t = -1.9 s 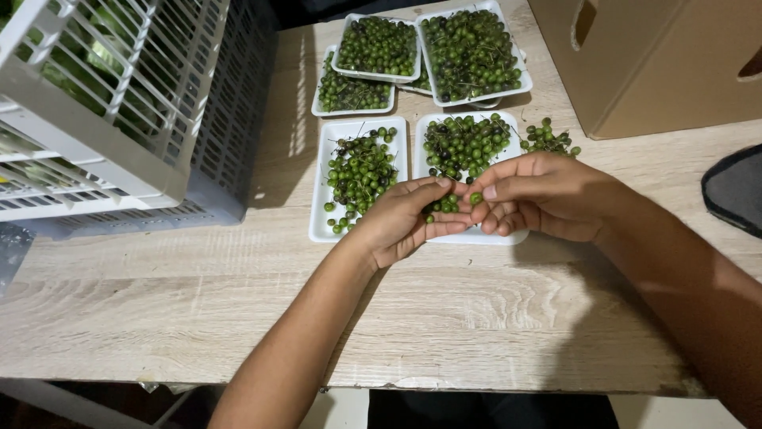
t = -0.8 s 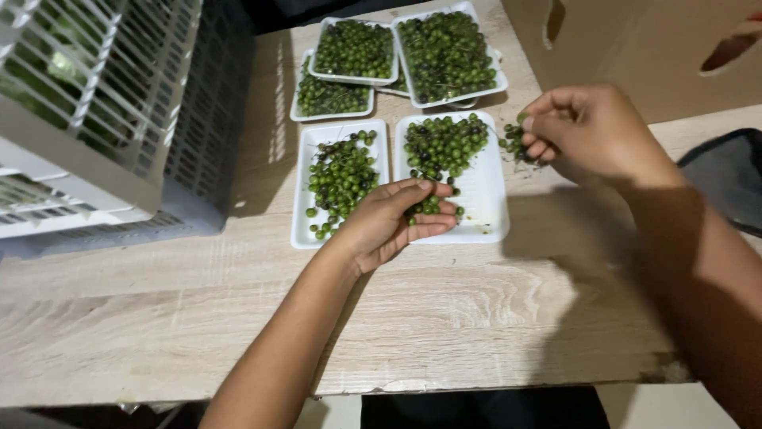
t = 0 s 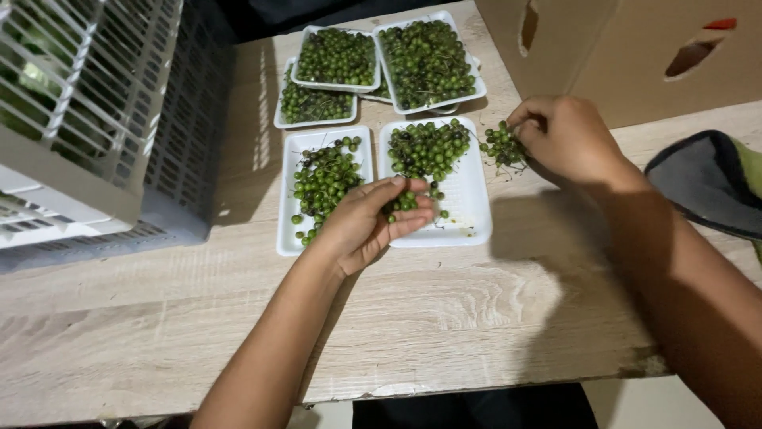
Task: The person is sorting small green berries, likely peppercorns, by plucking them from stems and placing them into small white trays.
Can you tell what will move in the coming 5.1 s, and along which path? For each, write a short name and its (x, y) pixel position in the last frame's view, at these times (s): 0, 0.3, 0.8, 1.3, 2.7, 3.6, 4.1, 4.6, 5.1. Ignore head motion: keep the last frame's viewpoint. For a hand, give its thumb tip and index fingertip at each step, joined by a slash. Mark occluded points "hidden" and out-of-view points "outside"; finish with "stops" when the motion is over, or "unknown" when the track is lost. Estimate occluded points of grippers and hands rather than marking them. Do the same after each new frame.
handful of green berries: (400, 203) (380, 185) (380, 185) (384, 186) (405, 203) (398, 193) (399, 196) (404, 198) (398, 195)
dark berry: hidden (399, 223) (399, 223) (411, 204) (415, 187) hidden hidden hidden hidden
green berry: hidden (411, 225) (411, 225) (411, 225) (411, 225) (422, 225) (419, 206) (410, 192) hidden
left hand: (400, 180)/(425, 185) (373, 161)/(398, 164) (374, 160)/(400, 162) (377, 163)/(403, 165) (405, 180)/(430, 184) (391, 176)/(415, 176) (399, 178)/(417, 175) (406, 181)/(419, 178) (420, 196)/(422, 184)
right hand: (525, 130)/(509, 127) (475, 208)/(464, 228) (438, 226)/(424, 213) (446, 200)/(432, 209) (446, 189)/(430, 190) (444, 217)/(440, 216) (448, 198)/(434, 206) (453, 206)/(436, 196) (435, 198)/(431, 193)

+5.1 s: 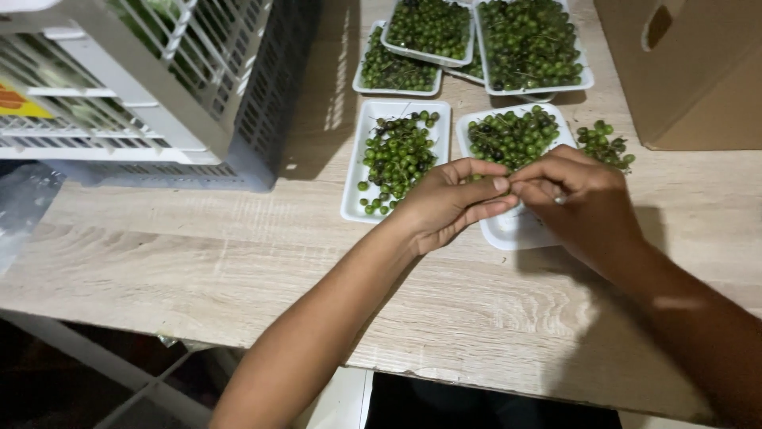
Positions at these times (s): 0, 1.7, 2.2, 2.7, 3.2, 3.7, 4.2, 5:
green berry: hidden (547, 204) (547, 204) (547, 204) (547, 204) (547, 204) (547, 204) (541, 188)
left hand: (502, 186)/(504, 174) (501, 187)/(529, 196) unknown
right hand: (517, 191)/(514, 185) (621, 124)/(605, 119) (605, 140)/(579, 135) (562, 181)/(552, 186) (549, 198)/(546, 196) (589, 156)/(578, 153) (619, 146)/(603, 146) (547, 211)/(546, 214)

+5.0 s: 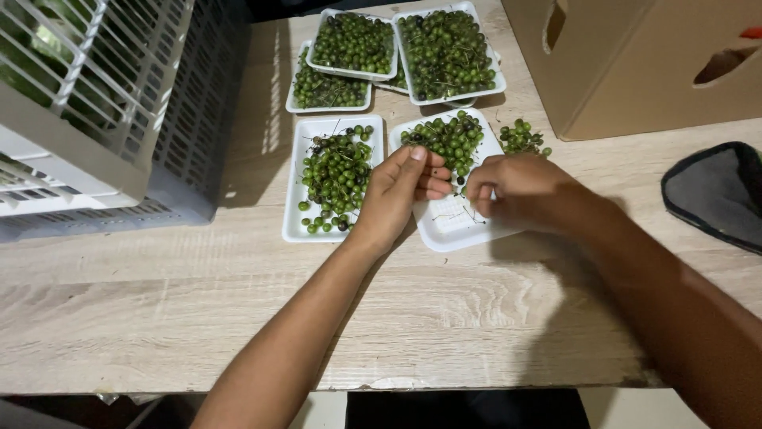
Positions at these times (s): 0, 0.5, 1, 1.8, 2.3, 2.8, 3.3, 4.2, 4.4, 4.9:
green berry: (470, 189) (466, 180) (504, 139) (527, 130) hidden hidden hidden hidden hidden hidden
left hand: (418, 147)/(442, 161) (422, 147)/(448, 161) (427, 153)/(447, 165) (423, 153)/(445, 166) (421, 151)/(443, 164) (422, 151)/(444, 164) (424, 151)/(445, 164) (410, 158)/(437, 159) (415, 169)/(434, 158) (415, 155)/(426, 150)
right hand: (481, 209)/(481, 212) (476, 179)/(461, 181) (512, 140)/(498, 137) (542, 135)/(528, 137) (483, 191)/(476, 192) (487, 193)/(482, 194) (475, 178)/(466, 185) (495, 163)/(470, 159) (492, 169)/(467, 168) (495, 176)/(482, 181)

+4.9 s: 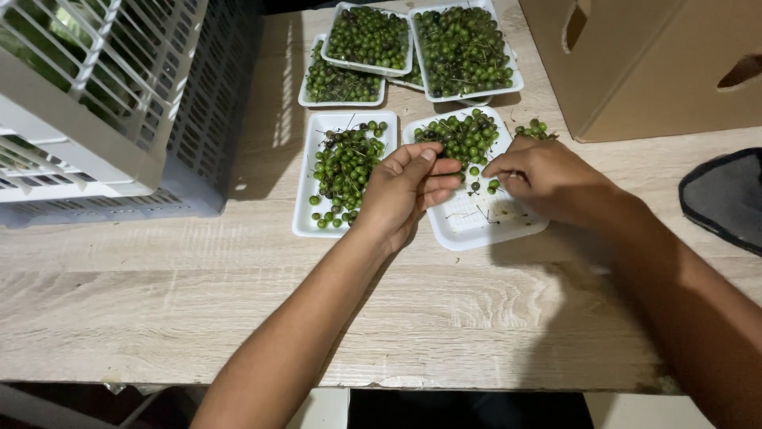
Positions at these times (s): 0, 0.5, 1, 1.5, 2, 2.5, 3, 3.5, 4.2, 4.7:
small handful of green berries: hidden hidden hidden (434, 179) (435, 181) (434, 180) (435, 180) (436, 181) (424, 175) (410, 177)
green berry: (494, 184) (493, 178) (475, 178) hidden hidden hidden hidden hidden hidden hidden
left hand: (429, 153)/(440, 148) (431, 157)/(444, 151) (447, 167)/(465, 168) (428, 155)/(453, 159) (431, 156)/(454, 158) (432, 157)/(453, 159) (433, 157)/(455, 159) (435, 156)/(456, 160) (421, 151)/(443, 154) (414, 146)/(437, 149)
right hand: (509, 177)/(495, 182) (503, 180)/(500, 179) (483, 189)/(471, 189) (507, 188)/(484, 179) (501, 195)/(485, 194) (499, 200)/(493, 196) (544, 137)/(535, 131) (537, 126)/(536, 120) (500, 182)/(479, 165) (496, 180)/(473, 178)

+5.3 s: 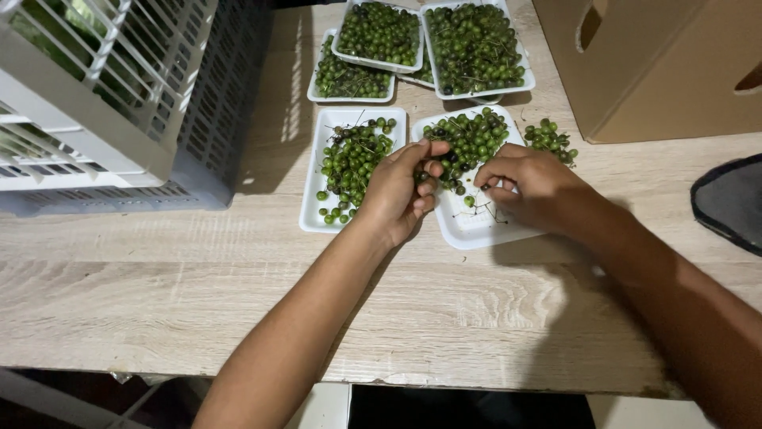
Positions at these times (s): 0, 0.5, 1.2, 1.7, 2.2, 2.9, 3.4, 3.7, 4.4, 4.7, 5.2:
small handful of green berries: (421, 175) (427, 180) (429, 182) (430, 183) (429, 183) (430, 185) (445, 196) (441, 185) (437, 177) (447, 182) (460, 196)
dark berry: (485, 187) (483, 182) (555, 132) hidden hidden hidden hidden hidden hidden hidden hidden
green berry: (469, 200) (469, 200) (469, 200) (469, 200) (469, 200) (478, 181) (462, 185) hidden hidden hidden hidden
left hand: (424, 144)/(447, 148) (431, 148)/(454, 152) (438, 151)/(458, 156) (440, 151)/(459, 155) (435, 151)/(456, 156) (436, 151)/(458, 156) (452, 158)/(474, 178) (446, 151)/(473, 171) (419, 134)/(466, 152) (417, 128)/(471, 156) (419, 131)/(477, 164)
right hand: (494, 196)/(483, 191) (491, 197)/(480, 191) (564, 135)/(553, 130) (561, 137)/(553, 142) (479, 206)/(469, 193) (487, 195)/(479, 185) (475, 188)/(462, 178) (532, 135)/(522, 142) (578, 136)/(560, 129) (513, 159)/(502, 139) (474, 198)/(464, 188)

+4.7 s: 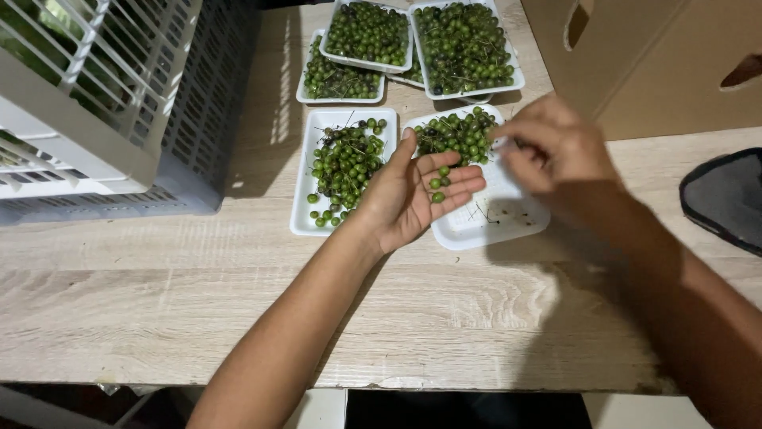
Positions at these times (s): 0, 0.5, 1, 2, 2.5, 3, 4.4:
small handful of green berries: (439, 184) (453, 197) (450, 192) (432, 171) (416, 163) (417, 165) (419, 171)
left hand: (408, 130)/(462, 157) (410, 133)/(469, 165) (421, 138)/(476, 165) (419, 134)/(455, 139) (402, 126)/(438, 131) (403, 127)/(438, 133) (407, 140)/(438, 146)
right hand: (505, 159)/(493, 140) (467, 199)/(457, 189) (481, 176)/(474, 168) (471, 186)/(466, 186) (508, 182)/(482, 166) (501, 184)/(482, 183) (494, 171)/(469, 163)

